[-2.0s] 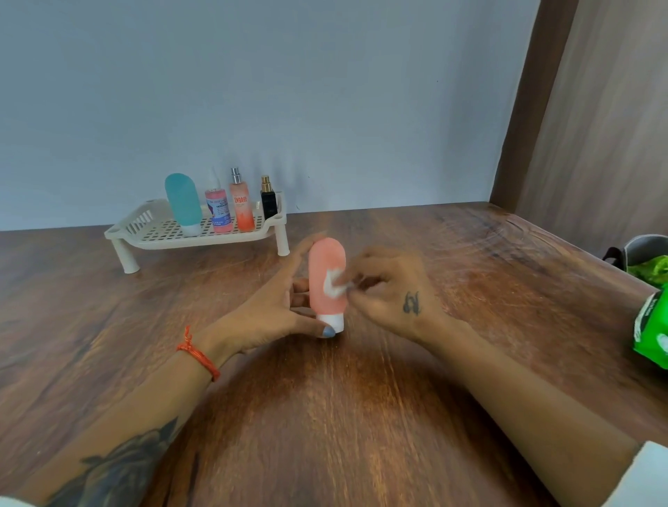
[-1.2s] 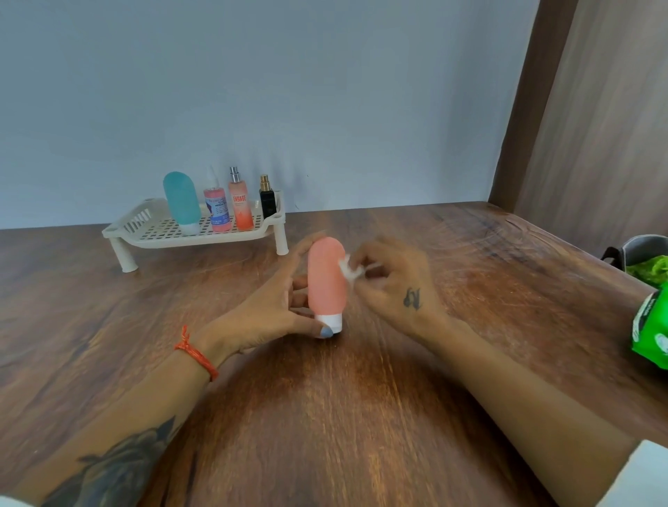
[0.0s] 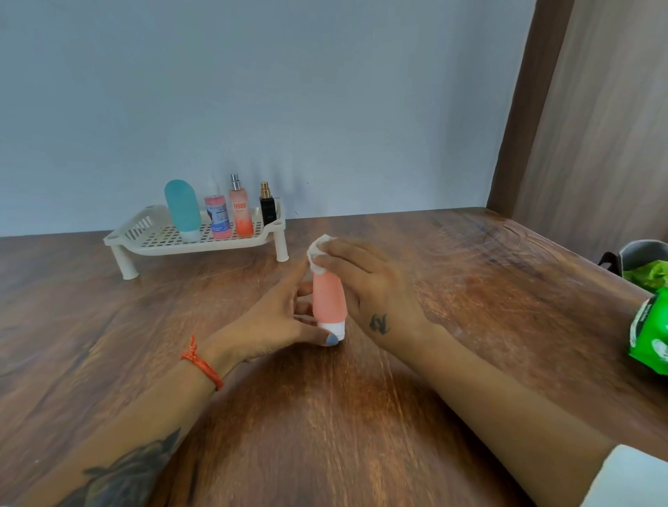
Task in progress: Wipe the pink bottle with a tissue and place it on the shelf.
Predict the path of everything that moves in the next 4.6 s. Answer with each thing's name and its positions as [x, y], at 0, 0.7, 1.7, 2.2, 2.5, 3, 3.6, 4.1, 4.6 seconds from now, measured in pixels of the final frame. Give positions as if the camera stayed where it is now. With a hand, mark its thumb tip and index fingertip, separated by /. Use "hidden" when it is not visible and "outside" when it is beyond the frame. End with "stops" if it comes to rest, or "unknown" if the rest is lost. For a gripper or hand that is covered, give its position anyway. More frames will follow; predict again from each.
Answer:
pink squeeze bottle: [329, 292] [309, 268] [307, 247] [294, 249] [290, 256] [286, 264] [261, 242] [192, 190] [147, 182]
small white tissue: [317, 252] [339, 272] [331, 293] [332, 284] [354, 283] [354, 309] stops
left hand: [336, 339]/[332, 250] [325, 303]/[297, 225] [343, 285]/[277, 195] [328, 279]/[270, 199] [326, 284]/[268, 204] [310, 290]/[242, 212] [284, 265]/[219, 179] [194, 237]/[140, 182] [146, 208]/[122, 208]
right hand: [334, 280]/[321, 252] [350, 269]/[340, 263] [324, 305]/[310, 289] [333, 295]/[325, 284] [360, 274]/[361, 269] [320, 279]/[305, 234] [268, 206]/[238, 193] [200, 148]/[167, 143] [151, 155]/[122, 146]

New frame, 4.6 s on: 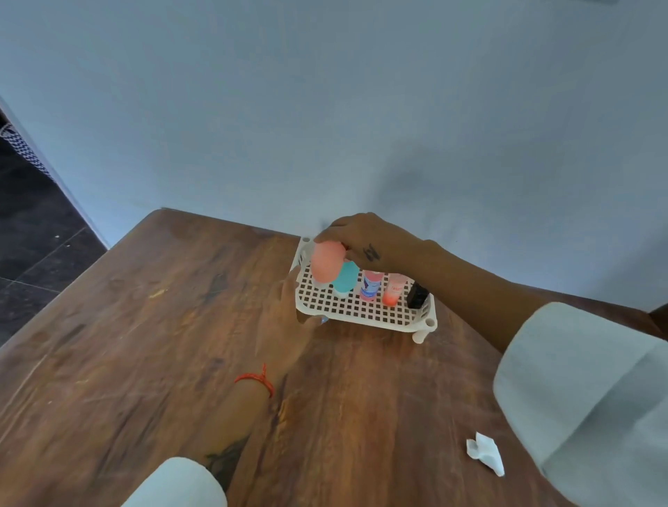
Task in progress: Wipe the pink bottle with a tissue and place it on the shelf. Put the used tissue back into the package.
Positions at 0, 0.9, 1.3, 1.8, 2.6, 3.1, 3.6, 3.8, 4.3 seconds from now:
pink squeeze bottle: [327, 263] [312, 270] [313, 268] [308, 269] stops
small white tissue: [485, 453] [485, 453] [485, 453] [485, 453] [482, 454] [542, 475] outside outside outside
left hand: [331, 309]/[300, 278] [314, 302]/[293, 259] [312, 297]/[293, 261] [373, 309]/[351, 257] [482, 476]/[483, 432] [543, 469]/[536, 475] outside/[629, 499] outside outside
right hand: [343, 254]/[317, 235] [319, 260]/[302, 247] [325, 259]/[306, 243] [390, 271]/[397, 237] [491, 461]/[482, 449] [560, 486]/[558, 468] outside outside outside

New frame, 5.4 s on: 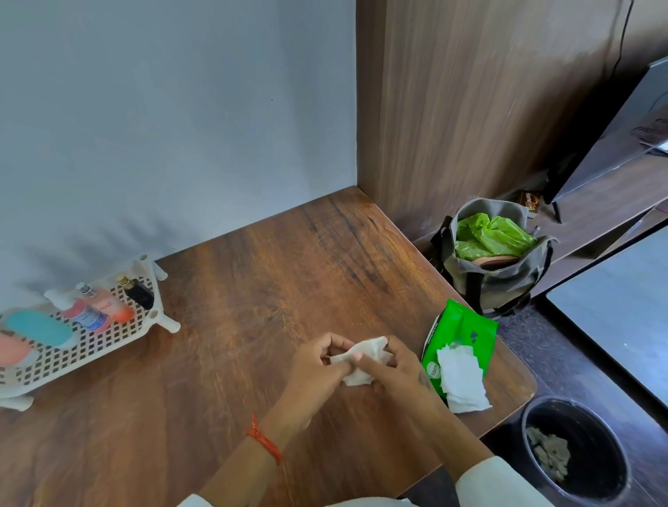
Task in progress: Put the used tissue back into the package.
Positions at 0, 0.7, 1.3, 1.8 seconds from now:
small white tissue: [362, 359] [391, 361] [452, 365] [451, 364]
left hand: [355, 362]/[357, 353] [391, 375]/[389, 347] [433, 368]/[434, 357] [408, 343]/[405, 327]
right hand: [351, 356]/[358, 349] [397, 356]/[393, 339] [461, 371]/[463, 351] [451, 346]/[463, 333]

